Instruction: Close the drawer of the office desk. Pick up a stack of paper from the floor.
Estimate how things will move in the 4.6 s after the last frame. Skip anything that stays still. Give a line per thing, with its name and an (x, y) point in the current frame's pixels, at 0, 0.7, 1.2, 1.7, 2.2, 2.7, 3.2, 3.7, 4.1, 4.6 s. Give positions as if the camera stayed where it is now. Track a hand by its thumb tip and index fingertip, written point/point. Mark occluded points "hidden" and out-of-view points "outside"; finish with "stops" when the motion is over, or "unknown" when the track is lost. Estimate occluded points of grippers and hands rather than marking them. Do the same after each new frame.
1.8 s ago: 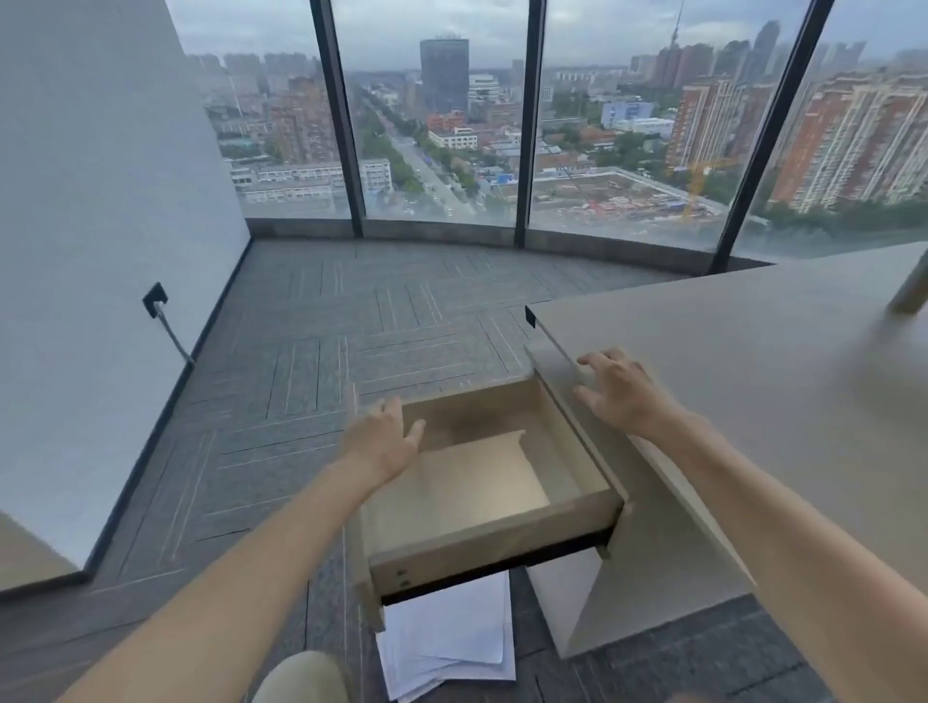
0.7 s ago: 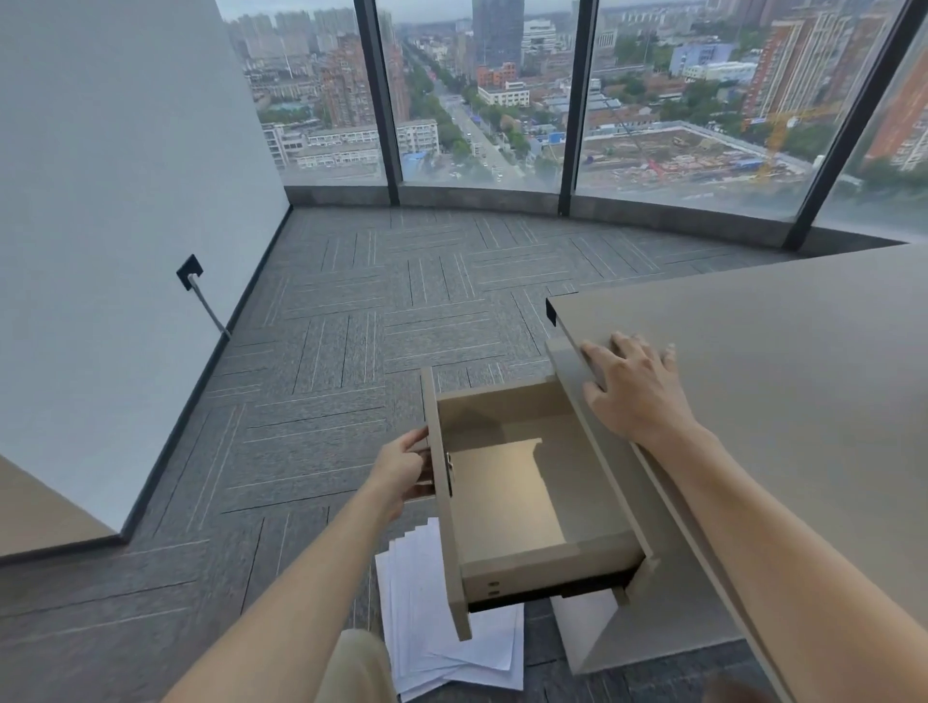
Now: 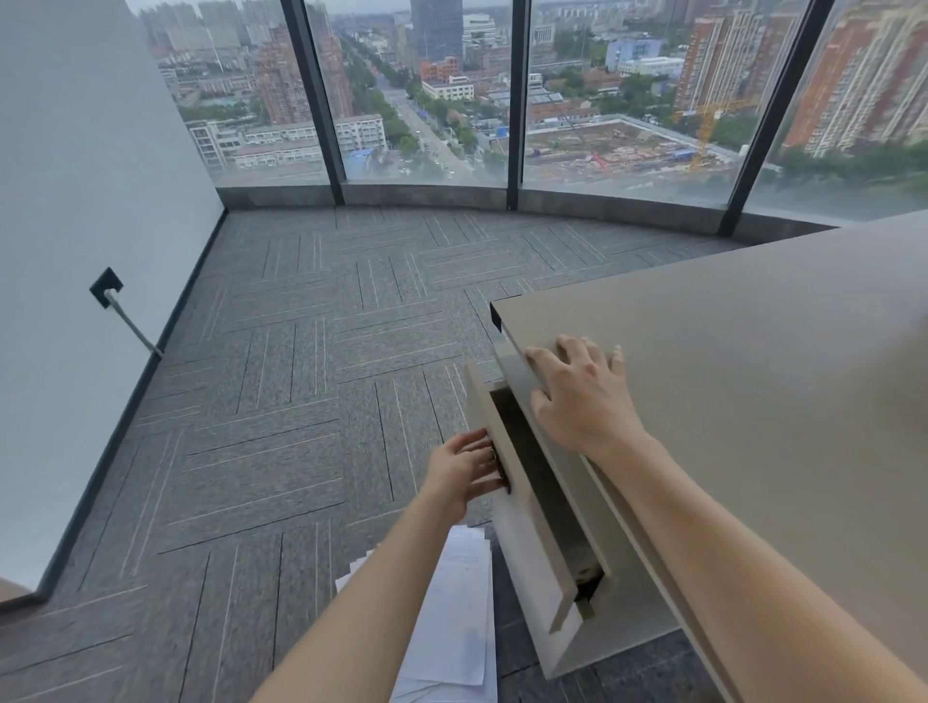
beige wooden desk drawer: (531, 490) (550, 480) (546, 477) (546, 477) (546, 477) (546, 477) (546, 477) hidden hidden hidden
left hand: (496, 453)/(495, 439) (531, 444)/(532, 433) (523, 445)/(529, 455) (501, 431)/(514, 462) (435, 483)/(421, 497) (326, 573)/(297, 607) (354, 568)/(342, 567) (361, 603)/(348, 604) (363, 628)/(357, 625) (390, 616)/(375, 603)
right hand: (541, 388)/(530, 346) (543, 387)/(529, 348) (543, 387)/(530, 346) (543, 389)/(532, 349) (516, 434)/(516, 395) (427, 577)/(436, 522) (435, 529)/(434, 532) (444, 570)/(448, 560) (462, 592)/(471, 590) (450, 601)/(469, 575)

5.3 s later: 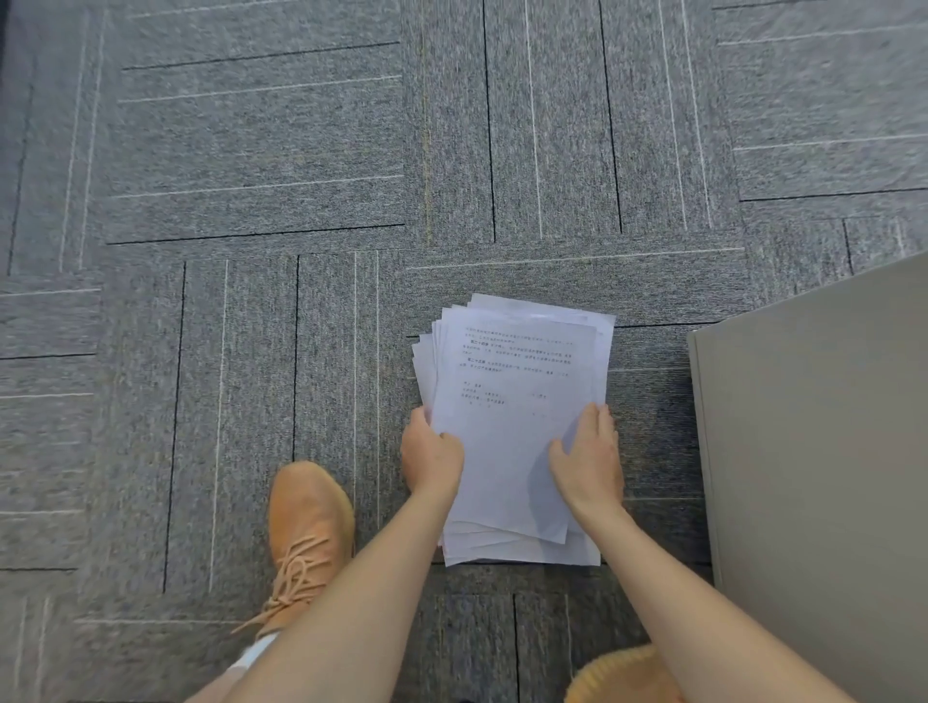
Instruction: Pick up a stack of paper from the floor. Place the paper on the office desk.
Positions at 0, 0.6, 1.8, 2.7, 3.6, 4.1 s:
stack of white printed paper: (512, 428) (502, 436) (502, 389) hidden hidden hidden
left hand: (440, 438)/(432, 413) (444, 439)/(428, 425) (413, 413)/(423, 365) unknown
right hand: (560, 440)/(595, 408) (570, 447)/(580, 411) (583, 403)/(574, 376) unknown

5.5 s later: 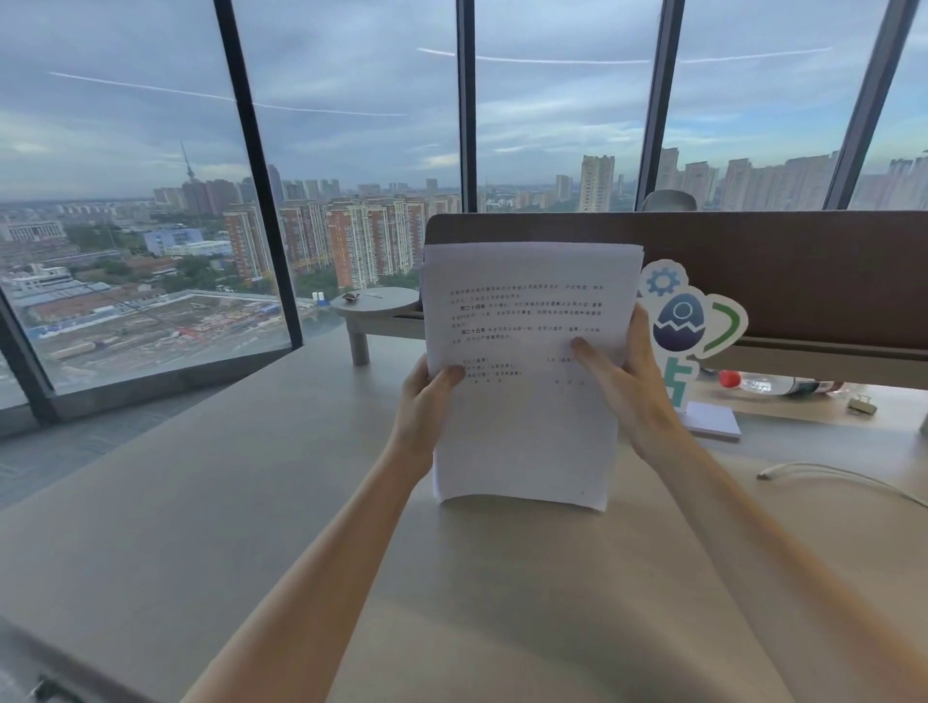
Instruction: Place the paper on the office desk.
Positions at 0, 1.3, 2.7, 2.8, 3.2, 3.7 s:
stack of white printed paper: (526, 374) (519, 379) (376, 417) (365, 420) (336, 411) (328, 407)
left hand: (460, 376)/(472, 354) (451, 420)/(464, 395) (304, 431)/(314, 421) (299, 425)/(303, 420) (274, 412)/(289, 410) (261, 402)/(273, 393)
right hand: (574, 338)/(606, 297) (578, 390)/(577, 369) (434, 415)/(417, 411) (421, 418)/(407, 416) (397, 406)/(385, 408) (375, 410)/(375, 400)

